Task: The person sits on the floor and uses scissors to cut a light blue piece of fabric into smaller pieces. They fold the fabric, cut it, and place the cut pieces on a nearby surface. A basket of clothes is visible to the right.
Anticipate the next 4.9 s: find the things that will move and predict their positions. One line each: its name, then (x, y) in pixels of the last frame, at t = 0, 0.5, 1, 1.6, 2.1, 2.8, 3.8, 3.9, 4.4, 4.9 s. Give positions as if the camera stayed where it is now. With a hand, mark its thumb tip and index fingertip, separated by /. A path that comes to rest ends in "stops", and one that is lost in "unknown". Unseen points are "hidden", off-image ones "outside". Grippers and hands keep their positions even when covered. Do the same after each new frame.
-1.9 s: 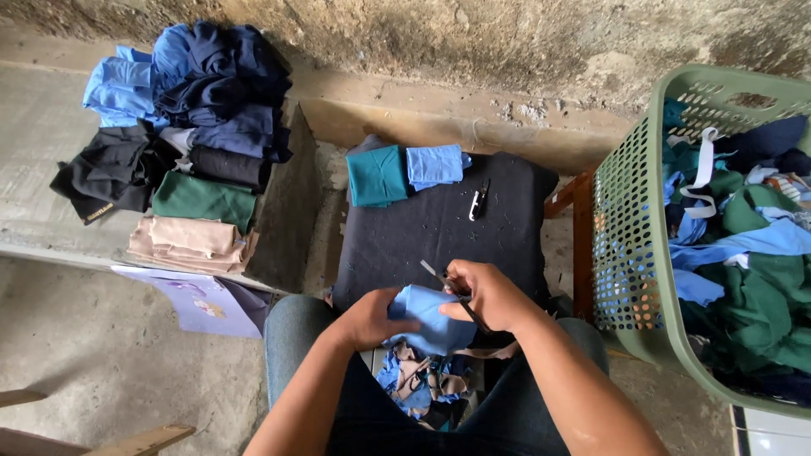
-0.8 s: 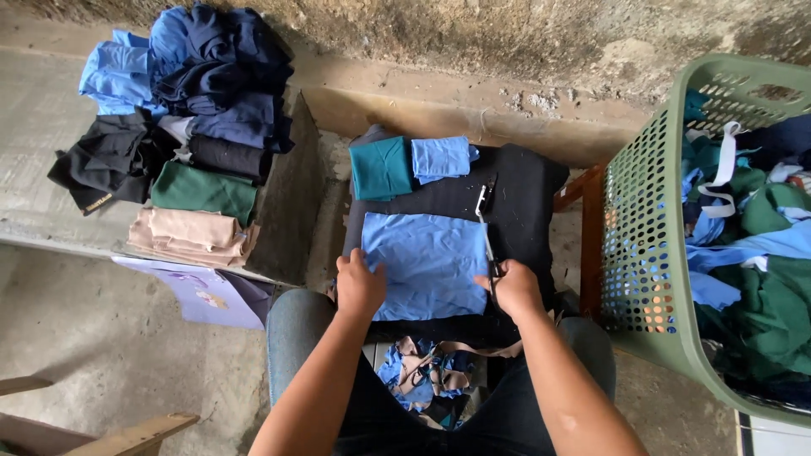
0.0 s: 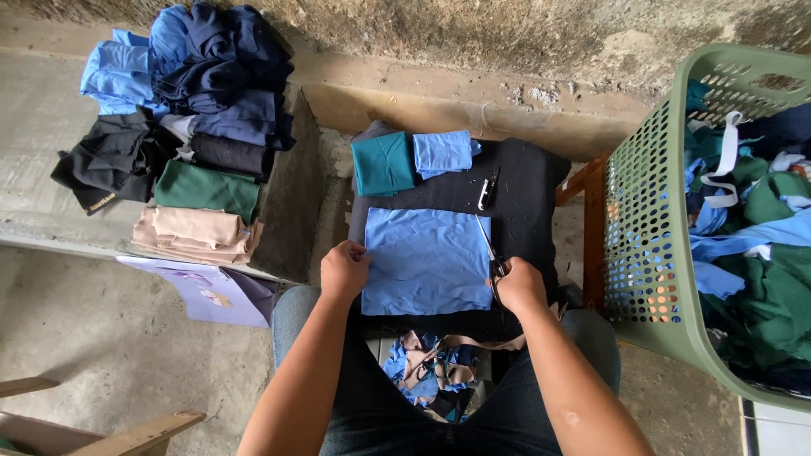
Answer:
large black-handled scissors: (493, 257) (521, 253) (531, 238) stops
left hand: (368, 259)/(364, 252) (432, 276)/(432, 247) (449, 308)/(434, 243) (376, 286)/(362, 286) (385, 283)/(367, 265) (370, 259)/(365, 256) (425, 281)/(404, 244) (423, 280)/(400, 243) (435, 269)/(437, 239) (421, 252)/(412, 223)
right hand: (491, 279)/(497, 277) (489, 263)/(515, 278) (521, 253)/(551, 255) (479, 279)/(494, 272) (482, 296)/(488, 278) (484, 303)/(481, 287) (438, 268)/(452, 231) (437, 271)/(453, 230) (436, 257)/(447, 227) (435, 260)/(456, 224)

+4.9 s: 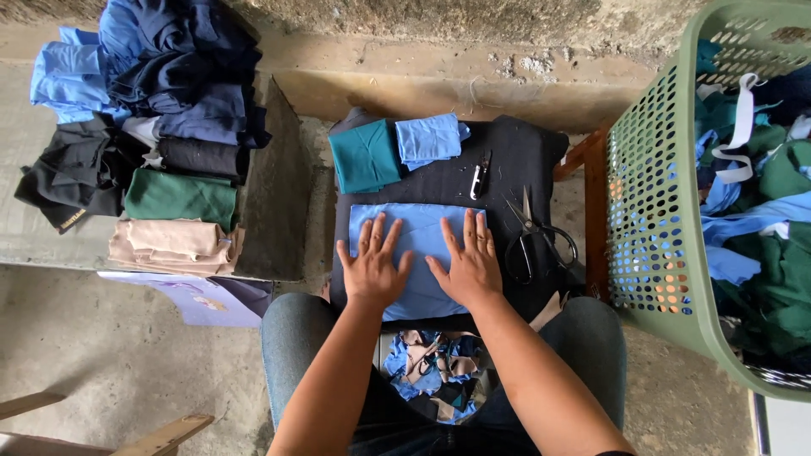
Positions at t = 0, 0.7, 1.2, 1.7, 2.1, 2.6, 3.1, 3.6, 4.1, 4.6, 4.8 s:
large black-handled scissors: (530, 225) (530, 225) (530, 225) (530, 225) (526, 228) (529, 231) (510, 326) (498, 344) (474, 351) (468, 333) (469, 334)
left hand: (411, 252)/(400, 221) (423, 260)/(422, 228) (443, 276)/(425, 227) (448, 296)/(425, 228) (468, 268)/(488, 253) (477, 253)/(473, 248) (468, 254)/(471, 242) (456, 304)/(470, 285) (463, 285)/(462, 290) (464, 291)/(471, 290) (466, 297)/(469, 295)
right hand: (427, 259)/(448, 218) (427, 259)/(442, 220) (446, 291)/(468, 251) (497, 323)/(505, 299) (529, 265)/(543, 244) (525, 267)/(557, 231) (502, 355)/(486, 326) (485, 367)/(478, 335) (452, 397)/(451, 354) (444, 367)/(447, 328) (445, 369)/(450, 330)

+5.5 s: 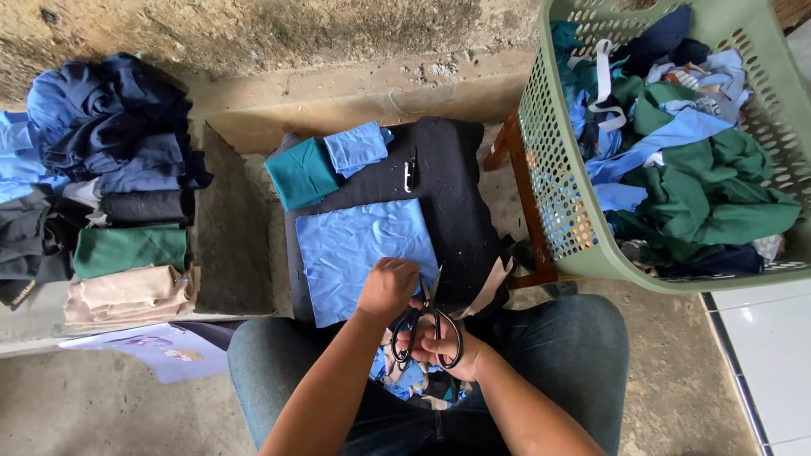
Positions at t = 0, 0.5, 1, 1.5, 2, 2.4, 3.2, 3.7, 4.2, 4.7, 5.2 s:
large black-handled scissors: (428, 305) (433, 306) (438, 300) (439, 299) (436, 299) (436, 299) (428, 301) (428, 298) (426, 298) (434, 316) (458, 319)
left hand: (415, 273)/(417, 269) (418, 275)/(419, 269) (422, 287)/(423, 274) (329, 270)/(310, 259) (322, 265)/(304, 272) (325, 265)/(315, 281) (306, 241)/(298, 255) (303, 232)/(301, 223) (401, 256)/(395, 223) (416, 263)/(415, 235) (416, 295)/(422, 264)
right hand: (423, 340)/(411, 305) (427, 338)/(411, 307) (432, 334)/(417, 305) (443, 319)/(419, 323) (433, 316)/(414, 319) (443, 305)/(414, 319) (416, 333)/(403, 320) (418, 331)/(404, 318) (419, 329)/(405, 317) (408, 350)/(410, 341) (437, 341)/(453, 339)

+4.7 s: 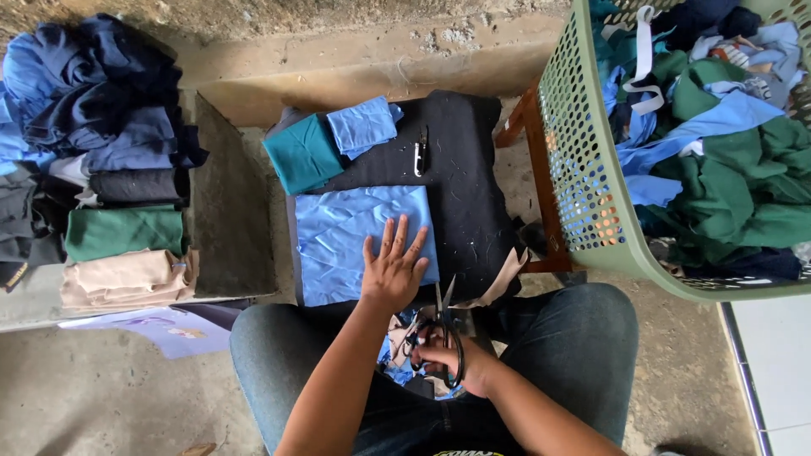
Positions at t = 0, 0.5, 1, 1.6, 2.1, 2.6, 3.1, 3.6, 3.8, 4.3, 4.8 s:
large black-handled scissors: (444, 314) (468, 317) (456, 318) (453, 317) (445, 311) (439, 301) (440, 297) stops
left hand: (426, 258)/(424, 227) (425, 291)/(432, 258) (411, 276)/(423, 248) (422, 273)/(422, 268) (421, 283)/(426, 264) (420, 284)/(427, 266) (428, 264)/(427, 233) stops
right hand: (416, 348)/(418, 339) (446, 340)/(463, 337) (436, 358)/(468, 342) (433, 359)/(471, 340) (424, 351)/(463, 329) (413, 340)/(467, 306) (415, 337)/(459, 317) (440, 333)/(451, 323) (437, 328)/(462, 306) (423, 330)/(461, 297) (419, 331)/(446, 296)

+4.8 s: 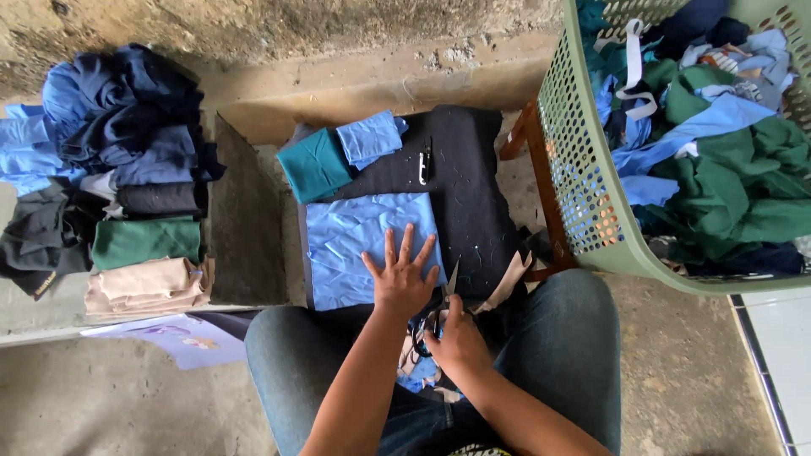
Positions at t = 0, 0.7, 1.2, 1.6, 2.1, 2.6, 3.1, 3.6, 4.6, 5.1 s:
large black-handled scissors: (447, 296) (448, 298) (447, 297) (443, 298) (448, 299) (448, 300) (450, 299) (449, 300) (452, 300) (467, 300)
left hand: (436, 266)/(432, 234) (439, 265)/(433, 233) (437, 269)/(433, 234) (439, 265)/(443, 234) (440, 266)/(436, 232) (439, 266)/(434, 231) (440, 268)/(434, 231) (438, 266)/(434, 231) (438, 266)/(434, 231) (436, 290)/(438, 269)
right hand: (425, 332)/(452, 297) (428, 327)/(472, 285) (431, 315)/(457, 303) (425, 315)/(452, 305) (433, 321)/(459, 307) (437, 321)/(459, 308) (444, 320)/(464, 304) (445, 321)/(462, 306) (452, 321)/(463, 304) (440, 307)/(474, 304)

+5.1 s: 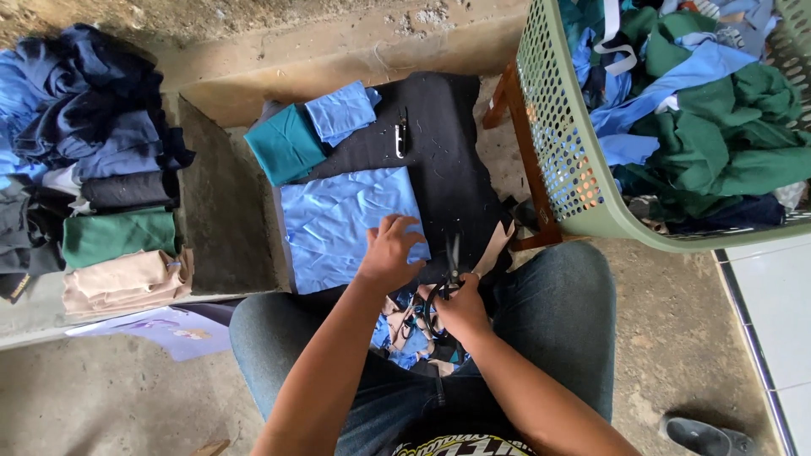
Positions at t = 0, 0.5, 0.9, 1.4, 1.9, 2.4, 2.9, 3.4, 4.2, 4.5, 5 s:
large black-handled scissors: (452, 275) (447, 277) (440, 276) (435, 270) (432, 270) (436, 269) (431, 265) (428, 255) stops
left hand: (421, 267)/(422, 245) (413, 246)/(414, 246) (417, 239)/(420, 236) (418, 237)/(422, 235) (418, 239)/(421, 236) (411, 256)/(415, 240) (415, 235)/(416, 236) (418, 246)/(421, 239) (416, 245)/(412, 210) stops
right hand: (426, 284)/(460, 278) (421, 298)/(455, 285) (429, 302)/(453, 281) (425, 291)/(448, 274) (422, 294)/(451, 272) (428, 289)/(448, 276) (420, 289)/(444, 273) (415, 278)/(446, 260) (417, 279)/(438, 262) (423, 278)/(441, 262) (429, 276)/(442, 257)

